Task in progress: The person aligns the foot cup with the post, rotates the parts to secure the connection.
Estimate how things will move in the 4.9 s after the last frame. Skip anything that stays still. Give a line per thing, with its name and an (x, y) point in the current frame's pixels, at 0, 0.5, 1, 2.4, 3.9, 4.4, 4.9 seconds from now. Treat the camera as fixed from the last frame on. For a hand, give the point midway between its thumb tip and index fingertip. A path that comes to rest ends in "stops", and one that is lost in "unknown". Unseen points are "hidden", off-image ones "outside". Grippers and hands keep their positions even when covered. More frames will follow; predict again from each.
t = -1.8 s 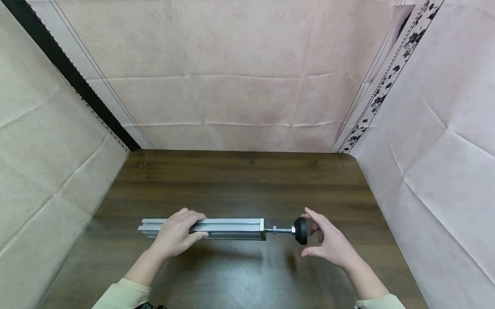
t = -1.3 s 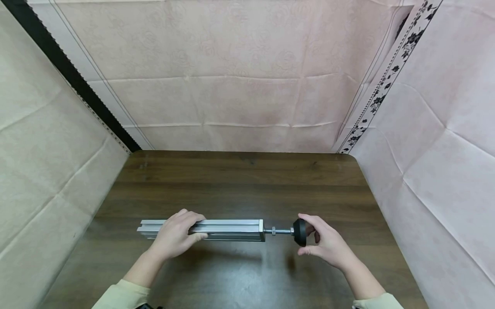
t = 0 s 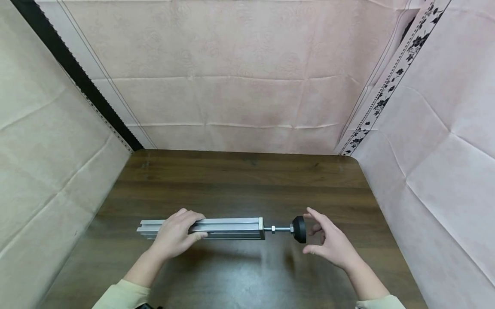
right hand: (302, 230) (299, 235) (299, 235) (299, 231) (307, 242) (302, 233) (300, 234)

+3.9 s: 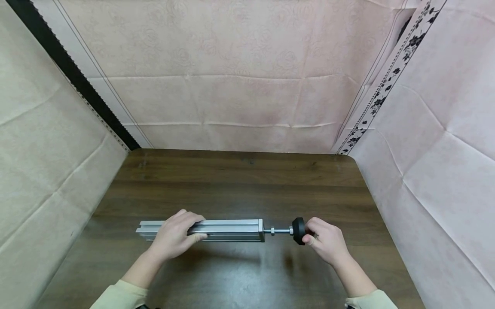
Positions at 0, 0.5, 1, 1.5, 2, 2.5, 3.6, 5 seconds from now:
right hand: (304, 240) (300, 232) (298, 232) (297, 235) (301, 236) (300, 230) (299, 231) (301, 227)

